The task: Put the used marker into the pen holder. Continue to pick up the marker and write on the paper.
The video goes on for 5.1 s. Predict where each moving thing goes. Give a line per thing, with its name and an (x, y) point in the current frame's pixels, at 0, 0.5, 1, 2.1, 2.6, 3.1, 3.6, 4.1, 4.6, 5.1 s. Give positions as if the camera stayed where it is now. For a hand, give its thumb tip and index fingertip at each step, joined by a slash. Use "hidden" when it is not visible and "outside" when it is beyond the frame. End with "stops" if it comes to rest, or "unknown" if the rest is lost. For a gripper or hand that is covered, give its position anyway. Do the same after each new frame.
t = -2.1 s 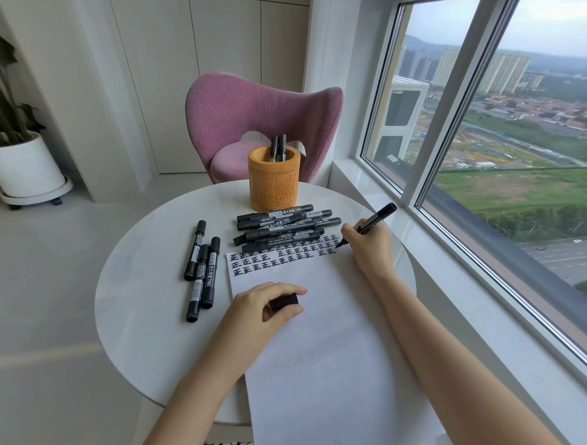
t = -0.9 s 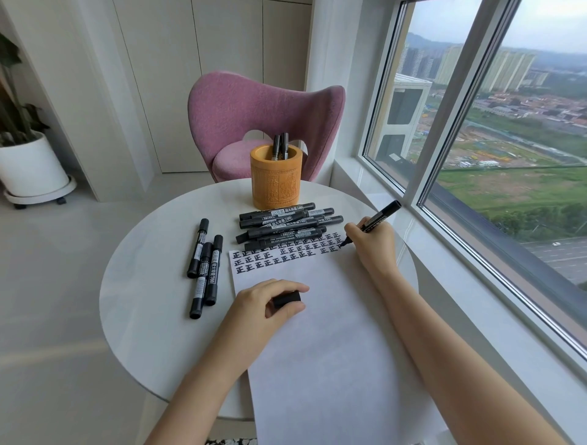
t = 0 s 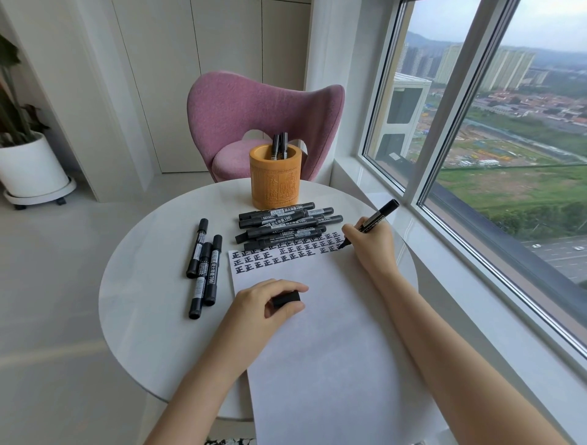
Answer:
black marker: (371, 221) (371, 222) (374, 221) (349, 249) (322, 264) (274, 250) (287, 170) (284, 124) (287, 146) (286, 144)
black marker: (197, 248) (197, 248) (197, 248) (197, 248) (197, 248) (197, 248) (197, 248) (197, 248) (195, 241) (188, 239)
black marker cap: (285, 298) (285, 298) (285, 298) (277, 279) (279, 283) hidden hidden hidden hidden hidden
left hand: (303, 304)/(311, 290) (303, 304)/(311, 290) (303, 306)/(311, 290) (294, 281)/(284, 272) (303, 285)/(292, 282) (259, 251)/(261, 255) (219, 231)/(225, 237) (196, 244)/(190, 246) (196, 246)/(194, 253) (188, 243)/(192, 248)
right hand: (347, 230)/(357, 237) (347, 231)/(355, 238) (353, 231)/(361, 236) (321, 236)/(345, 253) (303, 256)/(325, 270) (286, 240)/(303, 248) (282, 174)/(288, 170) (282, 123)/(285, 126) (291, 149)/(294, 150) (248, 233)/(236, 208)

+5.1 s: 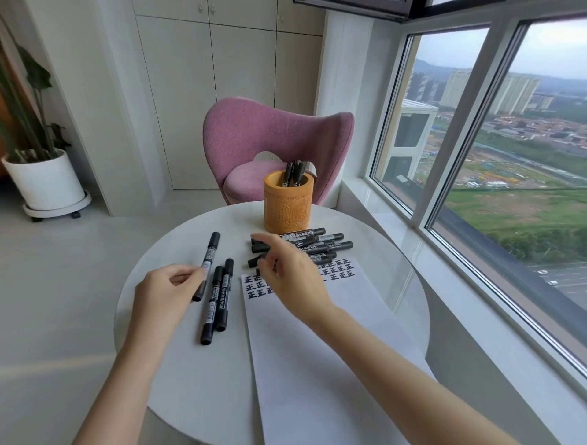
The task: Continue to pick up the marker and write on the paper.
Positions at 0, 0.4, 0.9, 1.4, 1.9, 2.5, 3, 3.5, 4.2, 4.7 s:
black marker: (206, 266) (255, 279) (331, 290) (346, 305) (410, 256) (396, 251) stops
left hand: (204, 268)/(207, 273) (242, 266)/(256, 272) (303, 300)/(310, 288) (329, 316)/(333, 312) (314, 322)/(323, 311) (319, 329)/(329, 311) stops
right hand: (262, 259)/(251, 234) (263, 275)/(268, 270) (300, 277)/(309, 295) (314, 288)/(334, 304) (373, 238)/(380, 256) (371, 254)/(379, 261) (368, 255)/(376, 269) (371, 255)/(380, 263) (370, 258)/(376, 268) (371, 257)/(377, 269)

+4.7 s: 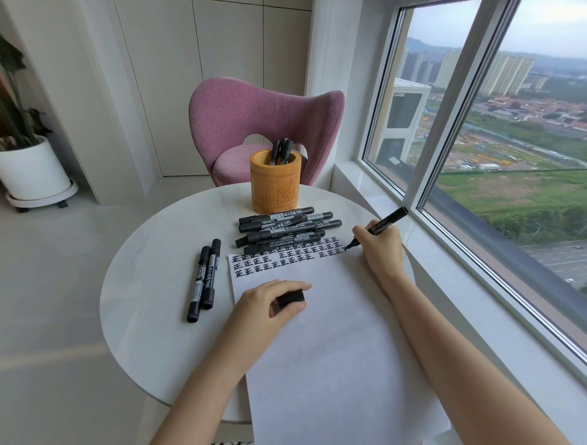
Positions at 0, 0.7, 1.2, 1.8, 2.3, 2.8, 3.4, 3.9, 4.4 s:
black marker: (379, 227) (377, 228) (380, 228) (382, 227) (386, 226) (378, 227) (357, 255) (326, 267) (278, 252)
black marker cap: (291, 298) (290, 298) (290, 298) (290, 298) (290, 297) (287, 286) (286, 282) (282, 285) hidden
left hand: (304, 303)/(314, 287) (304, 303)/(314, 286) (304, 304)/(314, 287) (305, 303)/(315, 287) (306, 304)/(314, 286) (301, 291)/(296, 281) (301, 285)/(296, 274) (301, 289)/(296, 282) (266, 259)/(268, 264)
right hand: (359, 234)/(365, 245) (357, 234)/(363, 246) (359, 235)/(366, 246) (361, 235)/(368, 239) (366, 232)/(369, 235) (343, 218)/(376, 236) (319, 243)/(344, 260) (295, 260)/(319, 275) (300, 248)/(298, 236)

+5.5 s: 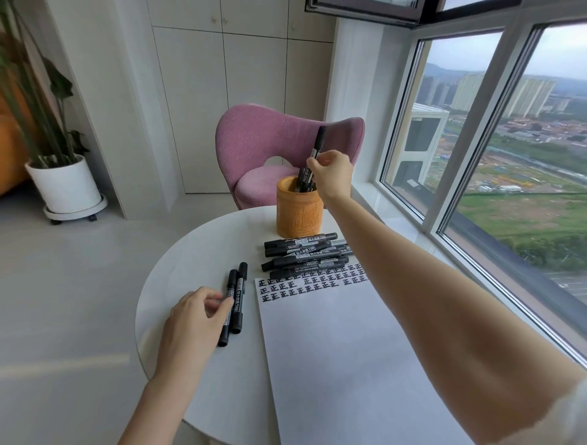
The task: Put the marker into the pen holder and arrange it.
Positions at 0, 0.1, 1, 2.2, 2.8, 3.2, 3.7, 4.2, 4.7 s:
black marker: (313, 159) (309, 167) (318, 181) stops
black marker: (228, 306) (228, 306) (221, 308) (296, 348) (299, 388) (287, 403) (313, 295) (289, 299) (286, 301)
left hand: (229, 296)/(226, 299) (231, 296)/(227, 300) (223, 293)/(222, 298) (257, 323)/(257, 285) (287, 338)/(305, 311) (286, 351)/(299, 338) (281, 357)/(286, 344) (283, 359)/(287, 340) (282, 357)/(286, 337)
right hand: (310, 157)/(312, 160) (307, 170)/(307, 177) (304, 233)/(297, 238) (268, 306)/(263, 309) (273, 316)/(292, 333) (270, 324)/(292, 343) (288, 258)/(289, 272) (283, 280)/(296, 293) (281, 280)/(290, 293)

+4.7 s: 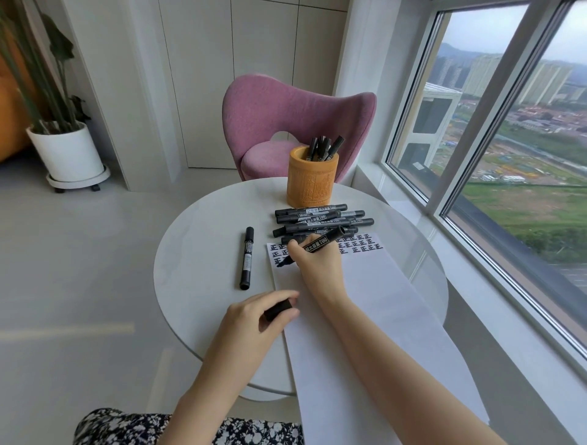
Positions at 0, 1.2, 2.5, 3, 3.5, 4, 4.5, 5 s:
black marker: (314, 246) (313, 248) (311, 249) (312, 249) (318, 247) (342, 246) (318, 273) (319, 261)
black marker cap: (278, 310) (276, 310) (276, 310) (276, 311) (276, 311) (269, 296) (278, 296) hidden
left hand: (295, 312)/(300, 294) (293, 310)/(297, 296) (293, 310)/(297, 296) (293, 311)/(297, 296) (293, 311)/(298, 297) (287, 297)/(279, 279) (302, 300)/(279, 293) (299, 279)/(293, 270)
right hand: (294, 244)/(304, 255) (295, 248)/(305, 256) (291, 248)/(304, 257) (292, 249)/(303, 258) (297, 248)/(309, 257) (309, 233)/(339, 254) (292, 268)/(312, 282) (291, 244)/(312, 281)

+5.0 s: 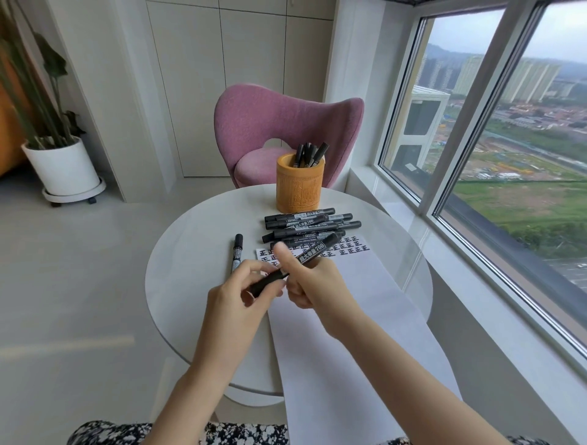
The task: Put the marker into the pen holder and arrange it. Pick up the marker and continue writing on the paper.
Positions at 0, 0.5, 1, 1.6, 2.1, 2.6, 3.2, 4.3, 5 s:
black marker: (296, 263) (295, 235) (328, 131) (315, 149) (313, 151) (318, 152) stops
black marker: (236, 260) (236, 260) (236, 260) (236, 260) (236, 260) (236, 260) (242, 263) (309, 257) (292, 265)
left hand: (283, 281)/(277, 273) (288, 228)/(286, 243) (280, 186)/(285, 176) (291, 178)/(290, 159) (290, 179)/(291, 159) (241, 220)/(235, 219) (245, 264)/(235, 281) (299, 273)/(311, 256) (295, 278)/(289, 281)
right hand: (274, 248)/(294, 283) (288, 242)/(295, 235) (329, 131)/(349, 109) (313, 152)/(310, 140) (302, 155)/(300, 136) (305, 195)/(296, 187) (279, 254)/(261, 232) (276, 253)/(297, 268) (277, 254)/(292, 267)

